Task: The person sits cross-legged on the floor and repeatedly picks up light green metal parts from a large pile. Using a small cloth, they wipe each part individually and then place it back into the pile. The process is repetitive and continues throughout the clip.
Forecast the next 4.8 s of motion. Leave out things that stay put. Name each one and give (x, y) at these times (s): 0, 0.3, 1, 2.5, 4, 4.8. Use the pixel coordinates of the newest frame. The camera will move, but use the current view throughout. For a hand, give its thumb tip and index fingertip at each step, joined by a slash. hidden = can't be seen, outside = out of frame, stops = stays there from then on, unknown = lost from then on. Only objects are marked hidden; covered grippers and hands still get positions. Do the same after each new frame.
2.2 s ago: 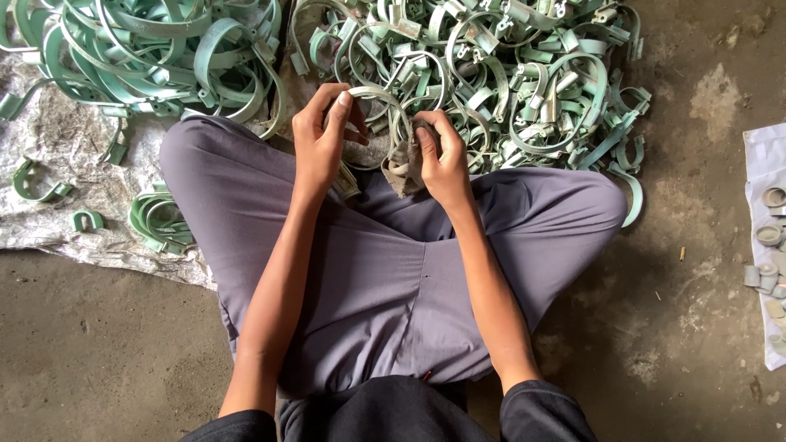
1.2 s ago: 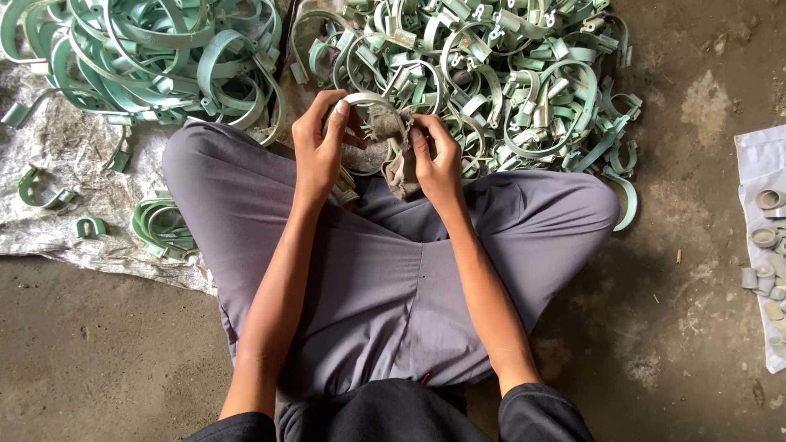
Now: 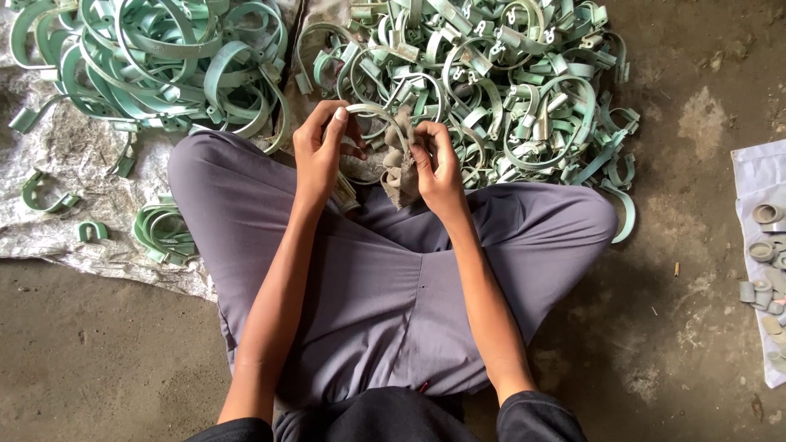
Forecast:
small grey-brown cloth: (400, 160) (400, 168) (398, 166) (397, 168) (408, 181) (401, 166)
right hand: (415, 143)/(414, 132) (411, 144)/(409, 149) (414, 142)/(408, 144) (417, 144)/(412, 151) (410, 142)/(416, 169) (416, 141)/(415, 141)

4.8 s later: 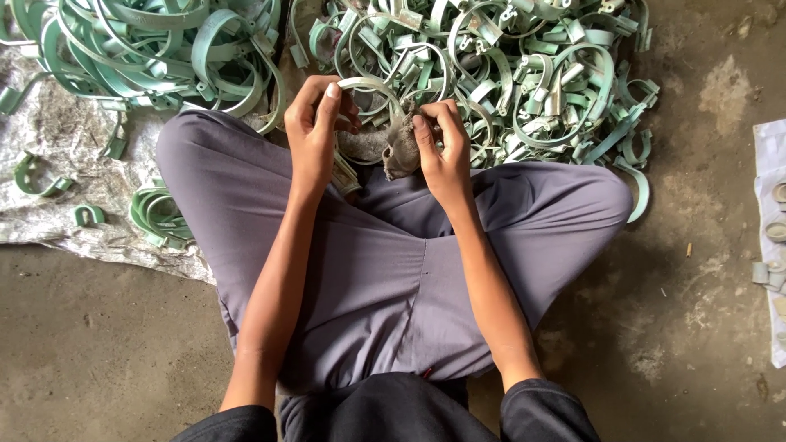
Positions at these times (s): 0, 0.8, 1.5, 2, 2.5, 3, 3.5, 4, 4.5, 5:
light green curved clamp: (371, 85) (379, 98) (383, 99) (384, 118) (342, 71) (361, 60) (397, 129) (393, 136) (397, 128) (393, 120)
small grey-brown cloth: (402, 147) (415, 154) (473, 137) (449, 133) (462, 131) (473, 119) (430, 142) (411, 130) (416, 142) (414, 144)
left hand: (336, 87)/(349, 93) (345, 101)/(360, 98) (369, 119)/(368, 95) (397, 130)/(389, 103) (302, 75)/(326, 75) (330, 88)/(337, 74) (404, 142)/(399, 116) (405, 142)/(404, 125) (407, 138)/(405, 118) (395, 128)/(394, 107)
right hand: (418, 120)/(417, 119) (437, 120)/(436, 141) (539, 107)/(514, 95) (470, 104)/(476, 91) (511, 101)/(496, 84) (526, 93)/(530, 67) (450, 106)/(446, 93) (421, 120)/(405, 107) (426, 114)/(410, 99) (423, 110)/(420, 114)

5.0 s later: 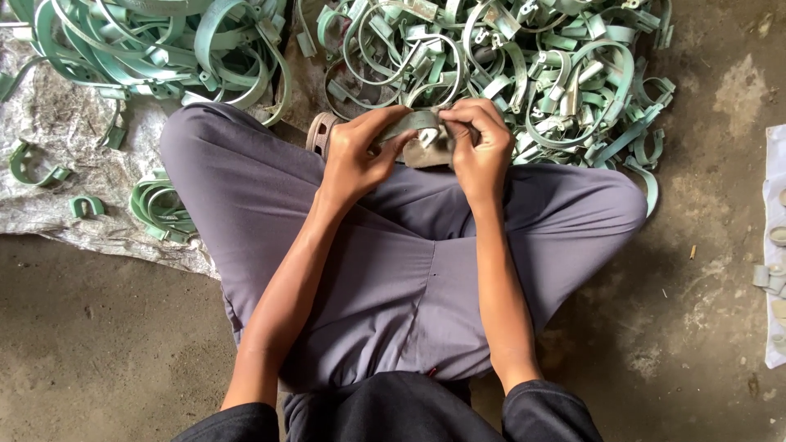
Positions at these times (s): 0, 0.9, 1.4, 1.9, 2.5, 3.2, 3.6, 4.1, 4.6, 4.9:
light green curved clamp: (411, 123) (414, 124) (423, 122) (421, 123) (415, 144) (417, 122) (412, 116) (415, 123) (424, 116) (418, 115)
small grey-brown cloth: (431, 147) (432, 147) (437, 145) (477, 142) (444, 171) (451, 133) (444, 114) (447, 137) (441, 146) (435, 148)
left hand: (413, 131)/(413, 109) (420, 134)/(416, 111) (422, 131)/(420, 109) (410, 138)/(406, 115) (414, 160)/(409, 134) (425, 137)/(426, 108) (422, 126)/(422, 99) (423, 137)/(422, 110) (427, 143)/(427, 119) (423, 145)/(426, 120)
right hand: (443, 112)/(439, 116) (442, 114)/(436, 120) (460, 111)/(453, 102) (520, 110)/(517, 96) (462, 130)/(453, 119) (453, 109)/(450, 104) (450, 102)/(445, 91) (432, 118)/(428, 115) (431, 131)/(430, 133) (425, 131)/(428, 133)

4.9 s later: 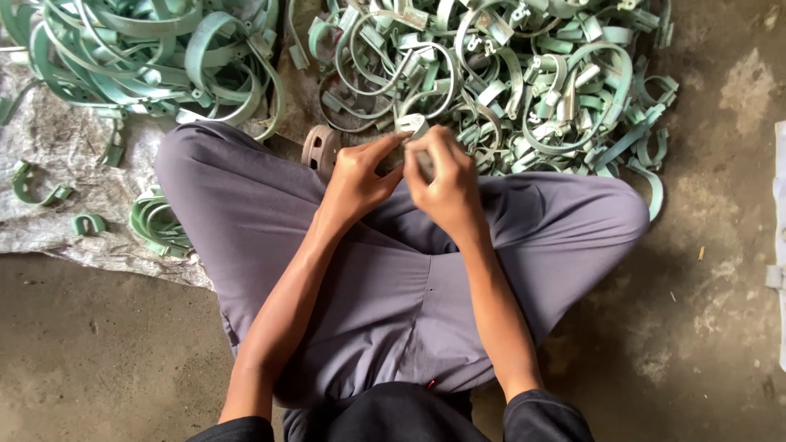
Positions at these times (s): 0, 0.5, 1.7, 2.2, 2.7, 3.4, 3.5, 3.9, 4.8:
light green curved clamp: (407, 130) (406, 134) (418, 85) (365, 108) (368, 99) (433, 145) (424, 157) (423, 161) (427, 169)
small grey-brown cloth: (424, 163) (422, 163) (435, 147) (414, 149) (443, 152) (448, 147) (447, 150) (441, 152) (437, 150)
left hand: (413, 159)/(414, 135) (411, 163)/(415, 137) (411, 139)/(406, 127) (398, 128)/(405, 107) (372, 116)/(397, 106) (421, 157)/(420, 183) (418, 155)/(420, 182) (417, 158)/(415, 186) (421, 165)/(415, 189)
right hand: (414, 147)/(417, 149) (411, 153)/(413, 154) (477, 117)/(460, 118) (440, 128)/(426, 129) (492, 113)/(487, 107) (444, 121)/(445, 126) (435, 130)/(432, 139) (438, 133)/(435, 143) (446, 129)/(433, 138)

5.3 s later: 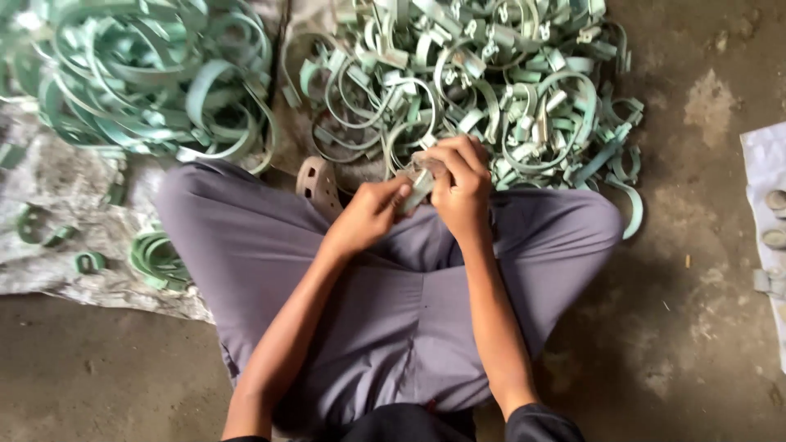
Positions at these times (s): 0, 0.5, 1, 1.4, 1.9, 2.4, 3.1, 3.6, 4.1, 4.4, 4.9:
light green curved clamp: (419, 188) (411, 190) (411, 196) (408, 184) (398, 170) (412, 134) (409, 147) (404, 151) (403, 166) (390, 166) (397, 166)
small grey-brown cloth: (432, 167) (441, 170) (430, 189) (435, 163) (433, 166) (430, 168) (425, 177) (422, 170) (427, 169) (418, 172) (422, 175)
left hand: (408, 187)/(403, 207) (408, 182)/(403, 210) (411, 185)/(408, 209) (401, 177)/(412, 200) (392, 168)/(406, 184) (397, 161)/(405, 168) (412, 177)/(402, 146) (409, 178)/(405, 162) (409, 180)/(401, 172) (401, 172)/(394, 164) (404, 181)/(401, 157)
right hand: (424, 158)/(415, 166) (427, 163)/(413, 173) (427, 167)/(417, 178) (420, 150)/(411, 157) (406, 142)/(401, 146) (458, 132)/(457, 128) (424, 154)/(422, 146) (399, 157)/(407, 152) (403, 157)/(405, 157) (406, 156)/(396, 148) (415, 156)/(409, 151)

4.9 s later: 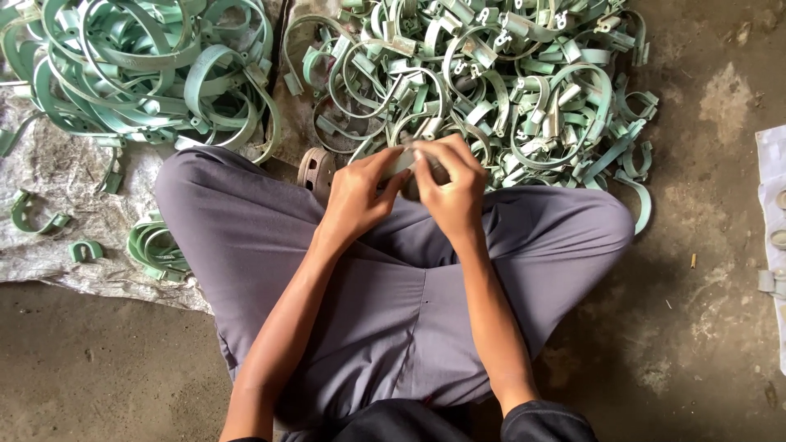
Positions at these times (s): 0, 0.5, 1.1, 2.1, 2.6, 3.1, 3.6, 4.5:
light green curved clamp: (400, 161) (405, 151) (407, 158) (412, 149) (414, 164) (413, 166) (409, 169) (417, 182)
small grey-brown cloth: (426, 172) (425, 166) (426, 172) (439, 161) (444, 157) (444, 144) (441, 148) (440, 160)
left hand: (407, 177)/(405, 152) (404, 172)/(402, 148) (407, 178)/(408, 153) (406, 173)/(405, 148) (412, 185)/(413, 158) (411, 188)/(413, 166) (410, 193)/(413, 164) (427, 200)/(437, 184)
right hand: (419, 152)/(413, 146) (423, 150)/(417, 145) (425, 151)/(417, 147) (463, 138)/(460, 132) (437, 141)/(431, 133) (433, 142)/(443, 113) (431, 139)/(441, 117) (455, 135)/(462, 127)

